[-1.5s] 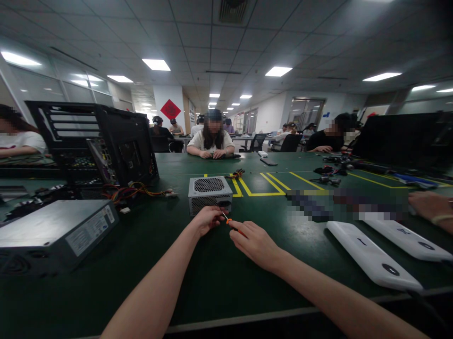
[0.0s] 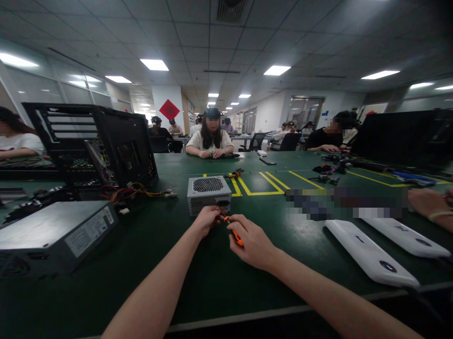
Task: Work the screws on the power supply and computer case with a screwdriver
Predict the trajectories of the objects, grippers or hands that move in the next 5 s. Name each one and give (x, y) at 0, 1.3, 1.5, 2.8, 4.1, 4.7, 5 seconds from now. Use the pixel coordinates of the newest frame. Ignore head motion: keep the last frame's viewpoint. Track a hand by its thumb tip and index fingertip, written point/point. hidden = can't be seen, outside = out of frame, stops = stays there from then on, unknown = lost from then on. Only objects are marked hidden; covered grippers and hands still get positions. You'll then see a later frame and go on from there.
left hand: (222, 214)/(226, 211) (221, 214)/(226, 210) (222, 214)/(226, 210) (217, 209)/(218, 211) (214, 204)/(217, 206) (214, 207)/(215, 206) (216, 208)/(217, 208)

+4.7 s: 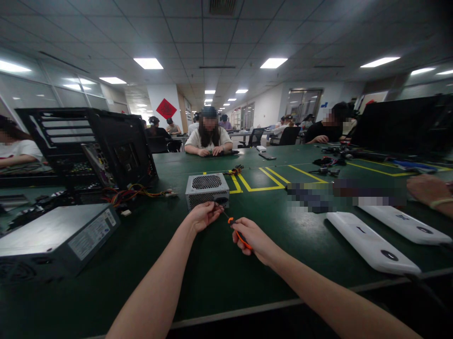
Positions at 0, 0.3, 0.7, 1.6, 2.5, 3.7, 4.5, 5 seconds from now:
right hand: (233, 225)/(232, 226) (233, 226)/(232, 228) (233, 225)/(231, 228) (228, 222)/(227, 224) (230, 226)/(229, 227) (229, 225)/(228, 227) (226, 222)/(225, 225) (225, 219)/(222, 225)

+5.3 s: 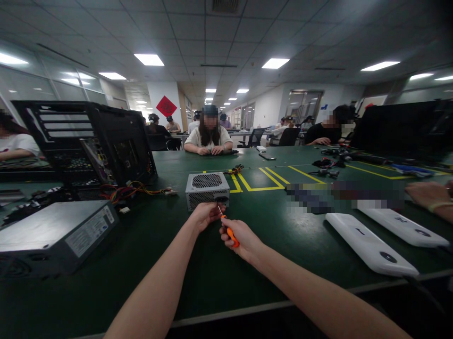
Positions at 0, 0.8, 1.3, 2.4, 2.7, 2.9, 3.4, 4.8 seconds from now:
left hand: (218, 204)/(222, 204) (220, 202)/(221, 206) (215, 204)/(215, 199) (219, 200)/(214, 186) stops
right hand: (223, 218)/(223, 223) (225, 217)/(218, 223) (229, 223)/(231, 212) (214, 240)/(212, 231) (222, 235)/(220, 230) (218, 236)/(219, 232) (220, 232)/(220, 229) (222, 236)/(220, 232)

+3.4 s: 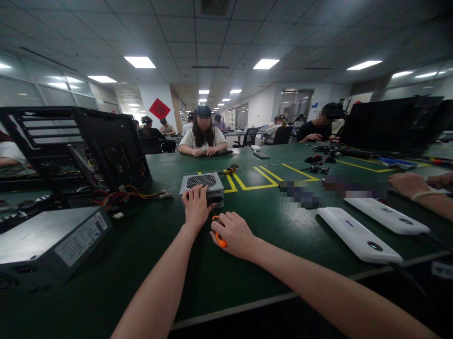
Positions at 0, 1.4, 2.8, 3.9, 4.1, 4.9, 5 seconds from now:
right hand: (215, 232)/(215, 229) (217, 236)/(215, 232) (217, 232)/(214, 232) (216, 232)/(214, 224) (218, 234)/(216, 232) (224, 237)/(215, 234) (224, 237)/(215, 235)

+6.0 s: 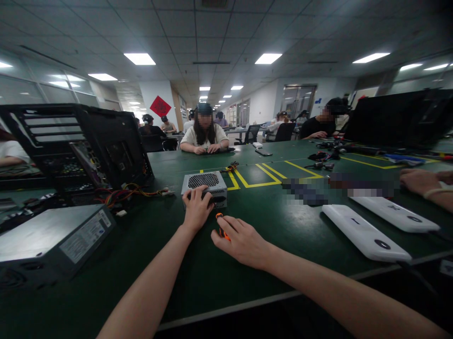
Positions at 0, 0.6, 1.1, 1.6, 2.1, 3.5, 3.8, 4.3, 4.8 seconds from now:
right hand: (223, 237)/(214, 233) (224, 240)/(217, 237) (217, 250)/(213, 238) (216, 253)/(212, 240) (221, 240)/(214, 236) (225, 235)/(218, 230) stops

